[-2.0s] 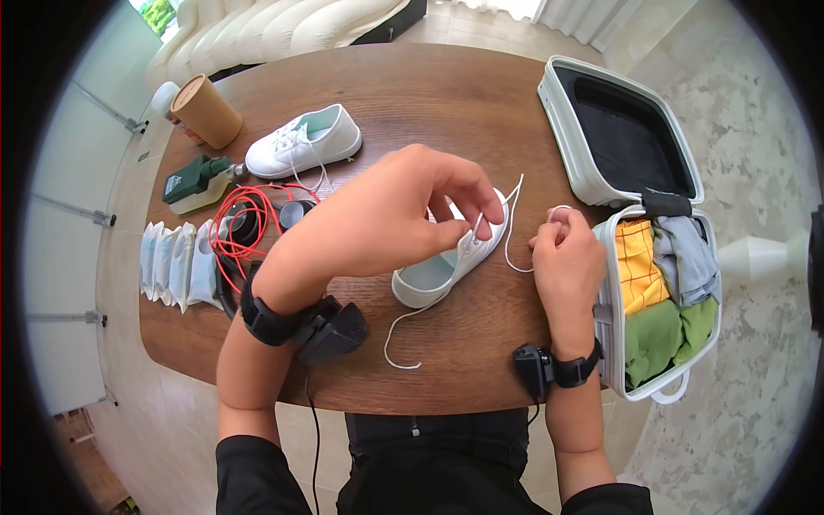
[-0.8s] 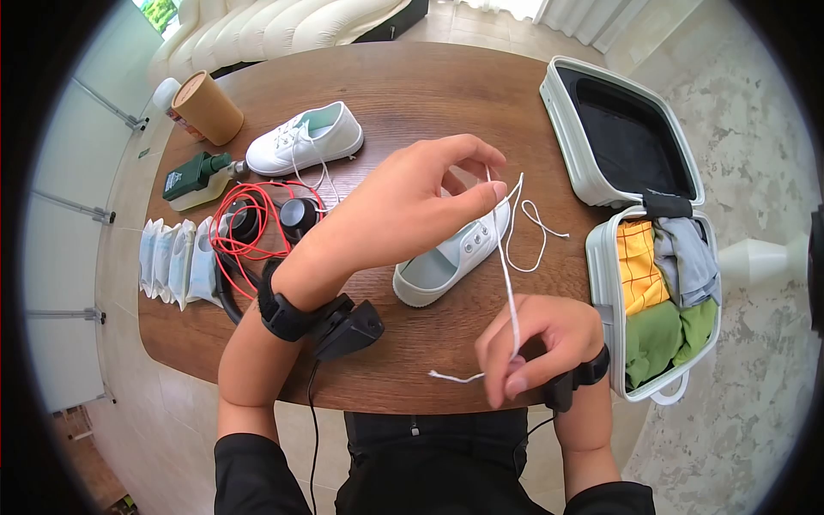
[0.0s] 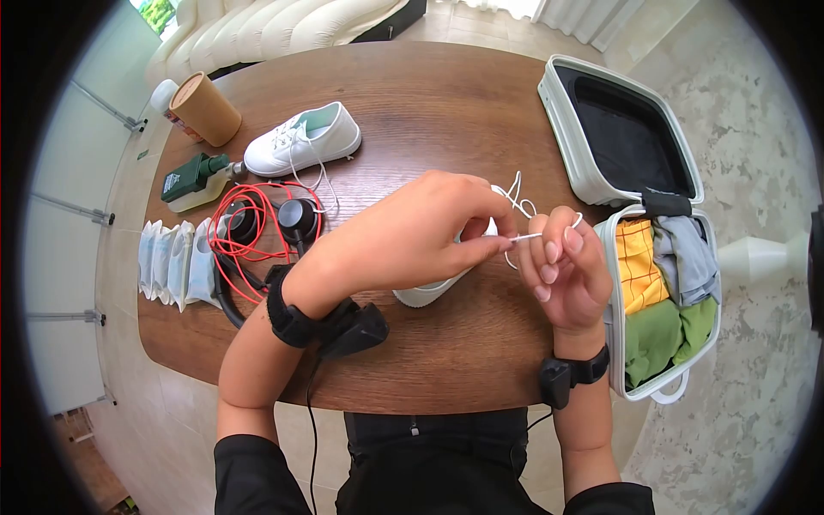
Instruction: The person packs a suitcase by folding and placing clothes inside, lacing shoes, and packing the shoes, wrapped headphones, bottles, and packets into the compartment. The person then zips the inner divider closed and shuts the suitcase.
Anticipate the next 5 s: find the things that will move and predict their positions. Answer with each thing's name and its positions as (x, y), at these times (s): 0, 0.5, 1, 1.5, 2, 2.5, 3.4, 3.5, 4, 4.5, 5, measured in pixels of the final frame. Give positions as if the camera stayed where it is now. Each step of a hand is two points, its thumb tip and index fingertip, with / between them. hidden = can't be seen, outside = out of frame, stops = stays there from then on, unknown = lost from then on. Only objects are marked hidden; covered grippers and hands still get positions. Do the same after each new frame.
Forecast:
white canvas sneaker: (440, 285) (440, 285) (440, 285) (440, 285) (440, 285) (458, 256) stops
white shoelace: (521, 236) (524, 218) (519, 215) (513, 214) (507, 228) stops
left hand: (507, 251)/(509, 233) (512, 223)/(486, 223) (511, 224)/(484, 232) (496, 212)/(475, 224) (451, 238)/(449, 221) (454, 238)/(450, 225) (456, 241)/(455, 230) (457, 242)/(456, 231) (456, 239)/(448, 229) (447, 239)/(446, 228) (450, 251)/(451, 233)
right hand: (574, 229)/(555, 256) (501, 241)/(516, 203) (522, 222)/(531, 210) (517, 219)/(519, 213) (503, 226)/(509, 226) (497, 229)/(504, 230) (481, 236)/(485, 236) (480, 236)/(486, 237) (484, 231)/(487, 234) (494, 225)/(494, 228) (484, 236)/(489, 240)

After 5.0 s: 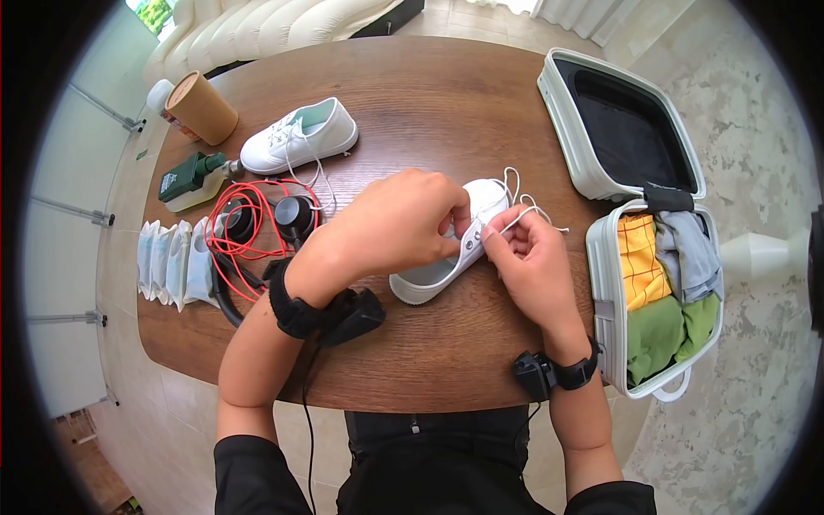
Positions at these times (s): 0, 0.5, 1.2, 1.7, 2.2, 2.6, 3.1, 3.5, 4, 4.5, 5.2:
white shoelace: (507, 224) (497, 219) (419, 198) (511, 211) (516, 210) (504, 210) (509, 200) (508, 210) (531, 203) (524, 197) (509, 218)
left hand: (449, 247)/(449, 229) (449, 222)/(435, 221) (69, 130)/(100, 78) (338, 154)/(315, 130) (427, 200)/(420, 167) (482, 214)/(498, 184) (488, 187)/(470, 196) (485, 227)/(474, 216) (503, 220)/(503, 205) (512, 252)/(508, 243) (485, 256)/(461, 240)
right hand: (483, 232)/(488, 236) (504, 213)/(495, 234) (514, 220)/(530, 206) (526, 222)/(545, 207) (537, 210)/(546, 211) (509, 220)/(513, 216) (520, 210)/(522, 203) (523, 224)/(530, 203) (541, 219)/(547, 198) (545, 217)/(547, 194) (513, 225)/(502, 217)

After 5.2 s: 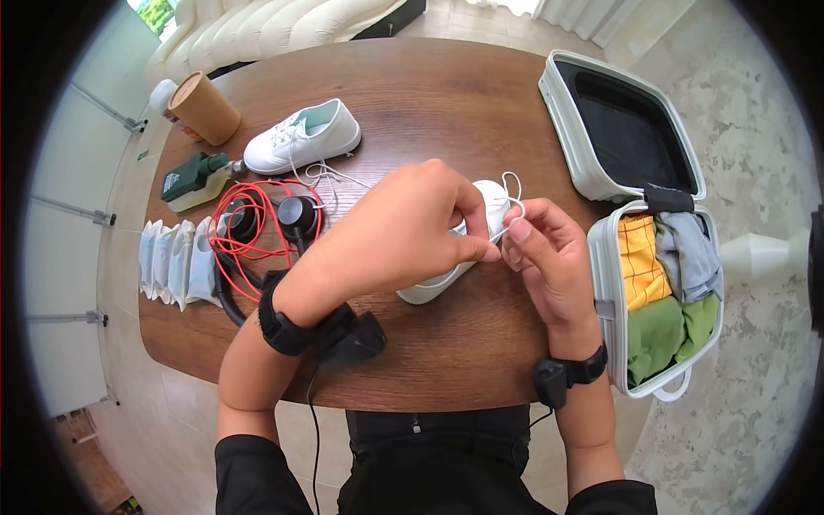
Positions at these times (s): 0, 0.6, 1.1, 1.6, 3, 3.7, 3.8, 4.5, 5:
white canvas sneaker: (451, 273) (451, 273) (451, 273) (451, 273) (456, 250) stops
white shoelace: (510, 219) (516, 218) (517, 219) (515, 223) (471, 211) (471, 212) (472, 212) (469, 213) (464, 217)
left hand: (487, 256)/(463, 240) (494, 238)/(476, 223) (493, 232)/(474, 218) (422, 238)/(441, 201) (434, 269)/(429, 250) (454, 275)/(442, 234) (452, 273)/(441, 235) (448, 272)/(442, 248) (433, 267)/(437, 234)
right hand: (514, 225)/(504, 218) (527, 220)/(518, 207) (514, 221)/(505, 216) (499, 219)/(500, 216) (471, 218)/(476, 209) (466, 218)/(469, 208) stops

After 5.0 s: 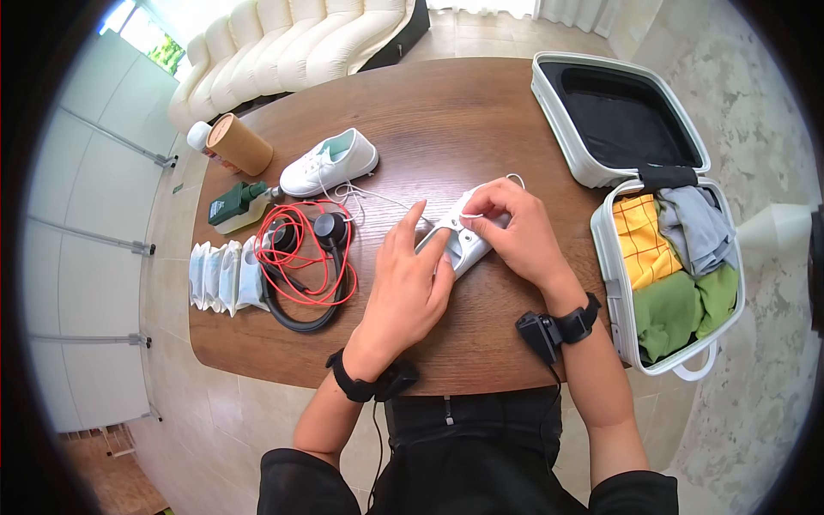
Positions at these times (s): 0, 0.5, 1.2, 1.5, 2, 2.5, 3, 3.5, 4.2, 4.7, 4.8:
white shoelace: (467, 215) (465, 213) (462, 213) (463, 215) (464, 214) (465, 215) (483, 216) (473, 219) (452, 269) (450, 285) (448, 288)
left hand: (443, 259)/(445, 232) (447, 255)/(447, 229) (443, 258)/(444, 226) (447, 262)/(446, 227) (444, 258)/(446, 228) (449, 256)/(447, 231) (445, 245)/(442, 232) (442, 243)/(444, 235) (404, 360)/(404, 349) (368, 466)/(365, 459) (352, 484)/(352, 479)
right hand: (468, 218)/(472, 211) (466, 217)/(467, 208) (472, 213)/(470, 205) (471, 215)/(470, 206) (473, 214)/(476, 208) (473, 216)/(475, 208) (494, 191)/(491, 189) (503, 190)/(501, 186) (506, 191)/(503, 187) (512, 199)/(506, 198) (480, 241)/(475, 239)

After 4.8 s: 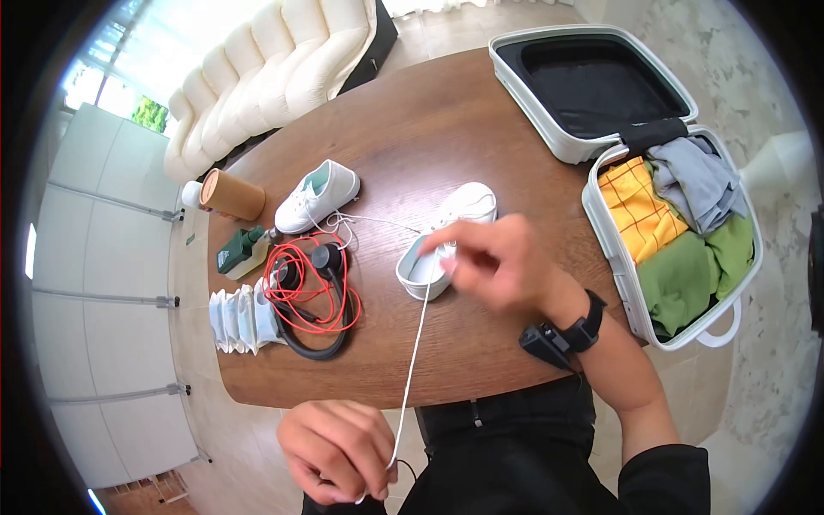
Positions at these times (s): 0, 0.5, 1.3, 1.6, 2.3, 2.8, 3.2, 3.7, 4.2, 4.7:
white shoelace: (425, 303) (432, 286) (425, 334) (416, 330) (404, 326) (456, 236) (459, 233) (470, 240) (429, 229) (431, 230)
left hand: (353, 495)/(355, 490) (395, 320)/(398, 296) (436, 377)/(427, 374) (422, 352)/(419, 354) (346, 382)/(338, 363) (441, 291)/(449, 252) (414, 213)/(413, 177) (418, 243)/(418, 226) (410, 219)/(387, 224) (320, 135)/(319, 184)
right hand: (454, 249)/(450, 247) (430, 357)/(437, 356) (415, 314)/(440, 317) (418, 322)/(442, 323) (421, 364)/(438, 349) (480, 215)/(456, 198) (509, 211)/(496, 262) (497, 193)/(513, 183) (448, 257)/(457, 242) (466, 303)/(481, 295)

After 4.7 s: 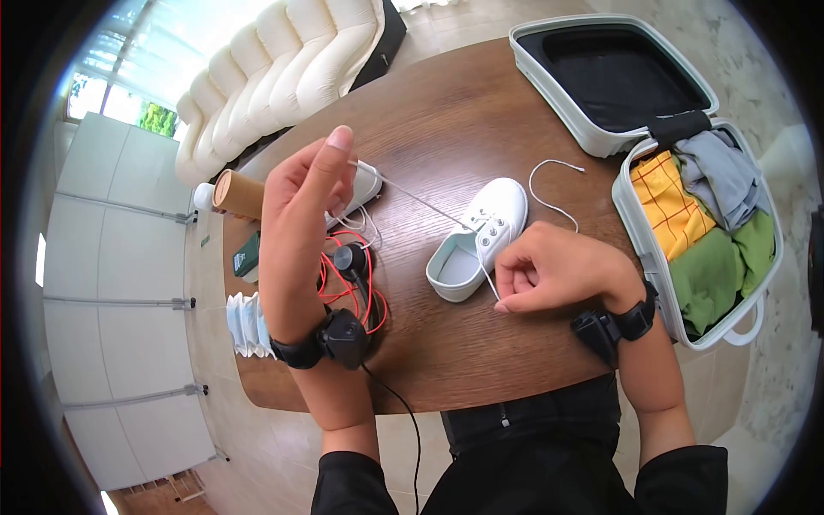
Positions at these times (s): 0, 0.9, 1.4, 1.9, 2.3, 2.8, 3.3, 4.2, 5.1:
white shoelace: (467, 230) (511, 171) (474, 234) (526, 195) (508, 224) (490, 227) (485, 231) (476, 233) (478, 237)
left hand: (344, 129)/(344, 183) (484, 163)/(515, 131) (468, 164)/(486, 150) (504, 210)/(521, 201) (494, 203)/(514, 184) (457, 184)/(445, 120) (451, 241)/(444, 216) (451, 240)/(434, 229) (451, 260)/(432, 258)
right hand: (501, 305)/(516, 296) (480, 261)/(478, 247) (485, 277)/(484, 271) (501, 236)/(490, 227) (523, 246)/(512, 249) (515, 187)/(499, 190) (501, 192)/(490, 187) (485, 213)/(475, 204) (478, 219)/(473, 207)

